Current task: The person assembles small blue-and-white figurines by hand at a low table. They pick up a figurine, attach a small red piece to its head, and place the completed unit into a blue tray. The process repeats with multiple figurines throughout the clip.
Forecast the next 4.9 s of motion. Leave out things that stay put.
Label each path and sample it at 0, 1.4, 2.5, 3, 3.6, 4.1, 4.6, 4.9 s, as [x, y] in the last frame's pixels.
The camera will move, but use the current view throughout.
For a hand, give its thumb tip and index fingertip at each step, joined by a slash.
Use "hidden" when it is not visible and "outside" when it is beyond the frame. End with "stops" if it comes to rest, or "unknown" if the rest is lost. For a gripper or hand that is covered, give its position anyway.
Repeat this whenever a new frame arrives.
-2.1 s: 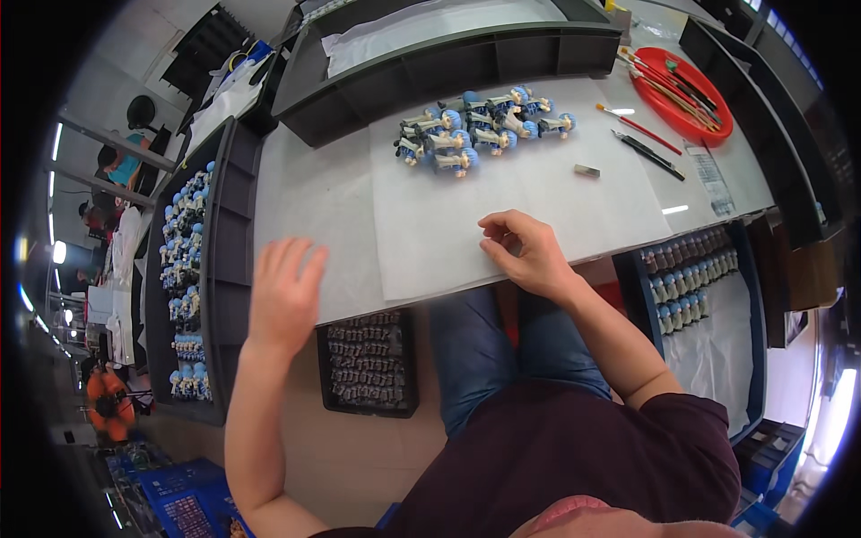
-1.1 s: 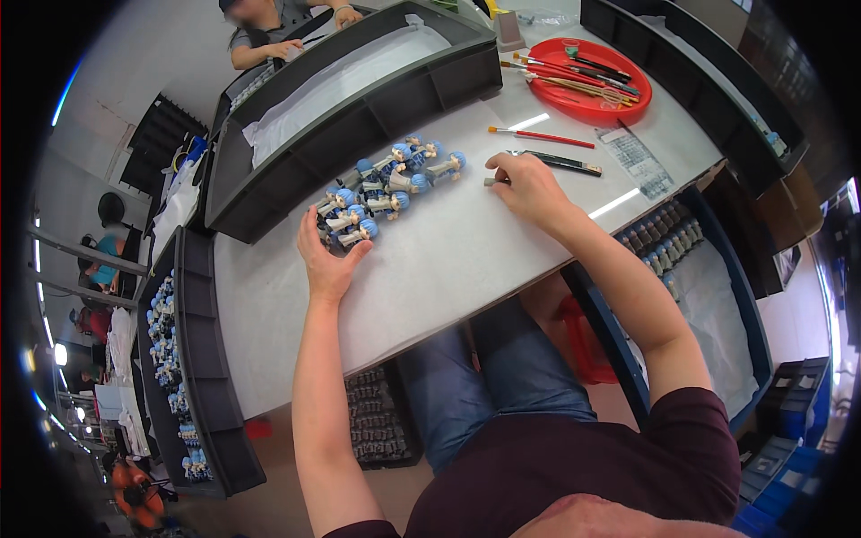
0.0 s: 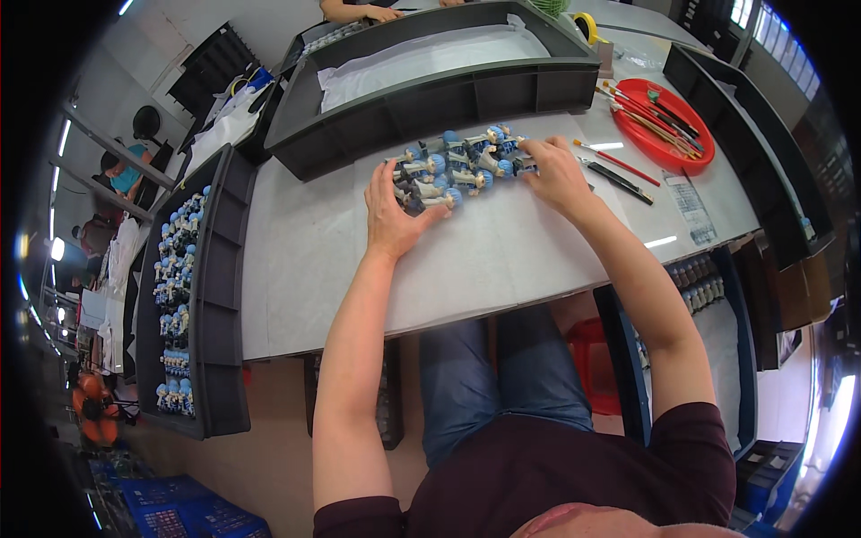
left hand: [445, 211]/[393, 161] [432, 248]/[435, 231] stops
right hand: [534, 172]/[526, 149] [459, 276]/[458, 264] [459, 281]/[457, 248] [459, 280]/[458, 247] [466, 281]/[464, 244] [472, 278]/[466, 243] [474, 256]/[462, 250] [474, 254]/[459, 254]

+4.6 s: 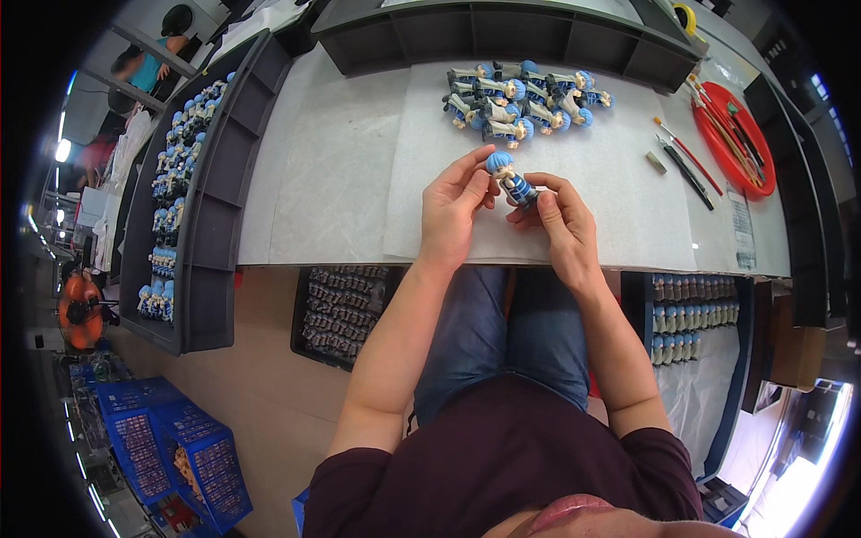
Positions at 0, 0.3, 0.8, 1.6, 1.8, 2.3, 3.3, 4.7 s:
blue-haired figurine: [511, 180] [506, 181] [504, 183] [497, 184] [492, 195] [554, 191] [702, 344] [714, 360]
left hand: [485, 168]/[491, 148] [486, 167]/[493, 151] [484, 169]/[492, 151] [491, 168]/[500, 152] [508, 179]/[504, 160] [501, 181]/[491, 173] [471, 159]/[470, 155] [506, 177]/[504, 169]
right hand: [538, 193]/[524, 183] [538, 192]/[519, 186] [535, 193]/[517, 188] [535, 195]/[520, 187] [529, 205]/[523, 188] [540, 213]/[555, 187] [701, 340]/[699, 346] [727, 320]/[730, 313]

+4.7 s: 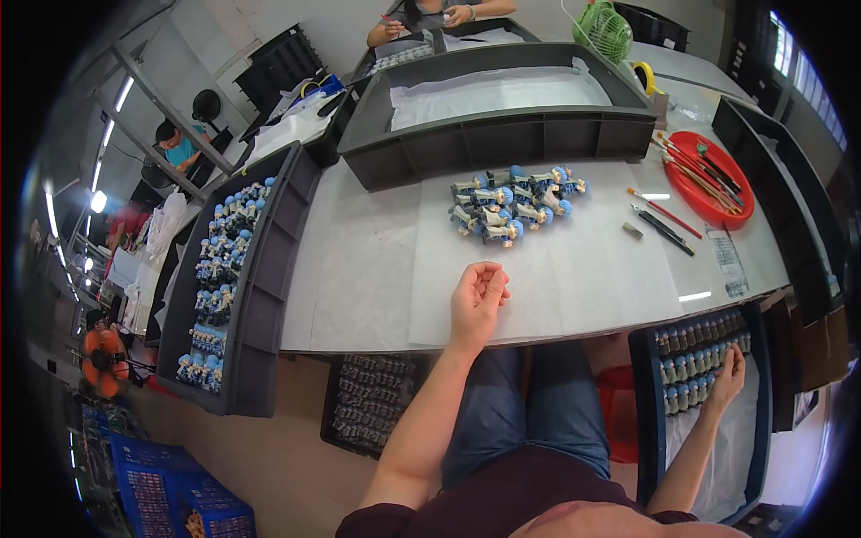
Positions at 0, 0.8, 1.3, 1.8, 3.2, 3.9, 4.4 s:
left hand: [502, 273]/[501, 267] [517, 286]/[507, 270] [317, 402]/[295, 277] [265, 371]/[242, 335] [322, 467]/[297, 393] outside outside
right hand: [732, 350]/[734, 343] [729, 340]/[732, 329] [819, 420]/[821, 304] [807, 357]/[813, 348] [754, 381]/[771, 341] unknown

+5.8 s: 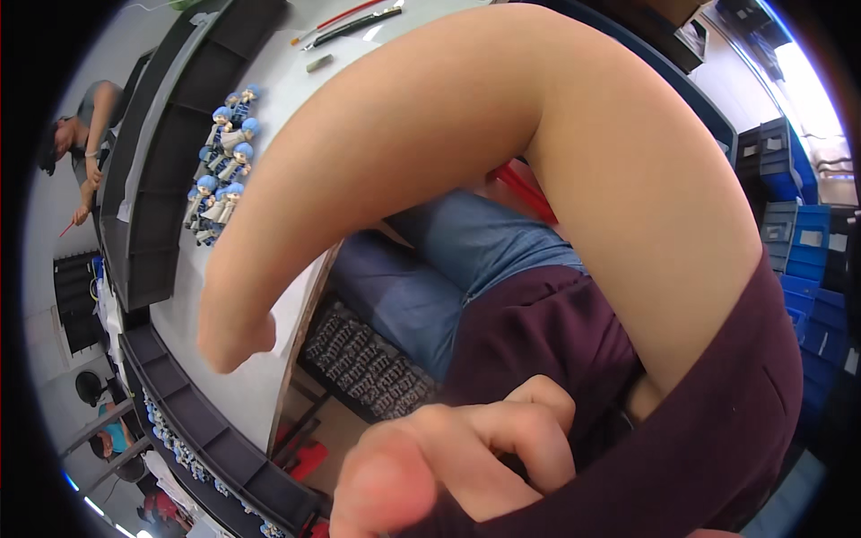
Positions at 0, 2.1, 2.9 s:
left hand: outside/[342, 441] [247, 527]/[219, 492] [247, 334]/[205, 326]
right hand: [262, 339]/[248, 344] outside [438, 5]/outside

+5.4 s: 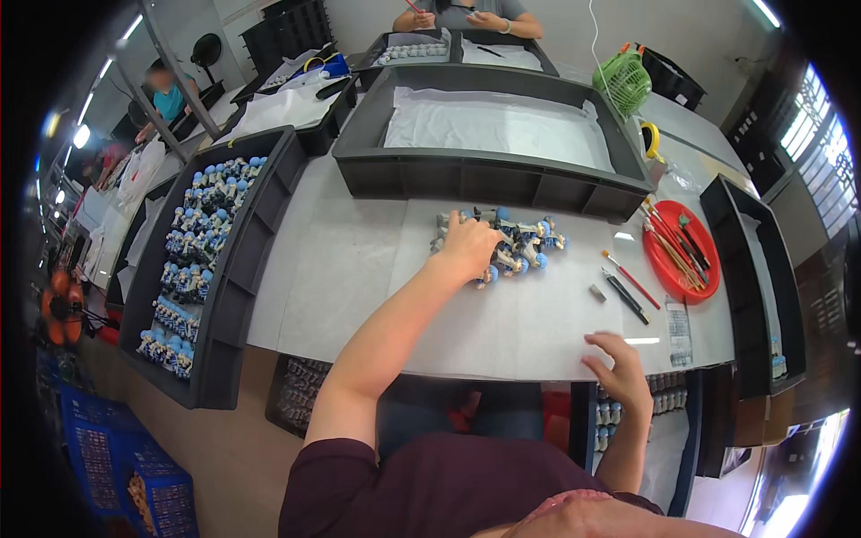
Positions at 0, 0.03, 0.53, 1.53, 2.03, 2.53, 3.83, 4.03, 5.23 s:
blue-haired figurine: hidden hidden [503, 323] [484, 320] [490, 320] [495, 321] [496, 328] [495, 331] [559, 339]
left hand: [485, 252]/[497, 241] [483, 250]/[496, 239] [498, 311]/[506, 293] [466, 301]/[479, 292] [472, 316]/[479, 291] [478, 318]/[488, 294] [479, 314]/[487, 305] [478, 313]/[487, 311] [502, 339]/[508, 320]
right hand: [590, 365]/[593, 332] [579, 365]/[585, 333] [499, 350]/[498, 327] [501, 335]/[498, 322] [493, 346]/[522, 313] [498, 346]/[523, 314] [513, 337]/[515, 323] [513, 336]/[512, 327] [567, 354]/[578, 335]

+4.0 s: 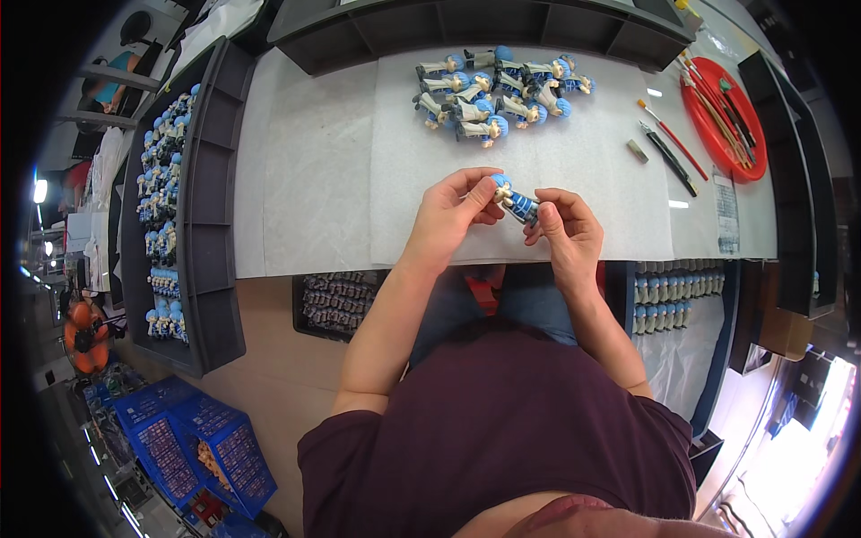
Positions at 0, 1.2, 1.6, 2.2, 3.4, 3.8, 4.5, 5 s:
blue-haired figurine: [515, 200] [599, 211] [706, 318] hidden hidden hidden hidden hidden
blue-haired figurine: hidden hidden hidden hidden [498, 182] [492, 186] [481, 184] [481, 184]
left hand: [489, 179]/[501, 175] [525, 210]/[530, 184] [506, 201]/[510, 179] [525, 209]/[533, 191] [471, 167]/[480, 148] [470, 173]/[477, 154] [452, 165]/[469, 153] [448, 167]/[466, 150]
right hand: [540, 206]/[536, 193] [610, 231]/[623, 206] [706, 320]/[708, 323] [724, 309]/[732, 313] [488, 198]/[496, 171] [523, 184]/[501, 172] [493, 211]/[499, 177] [492, 213]/[501, 176]

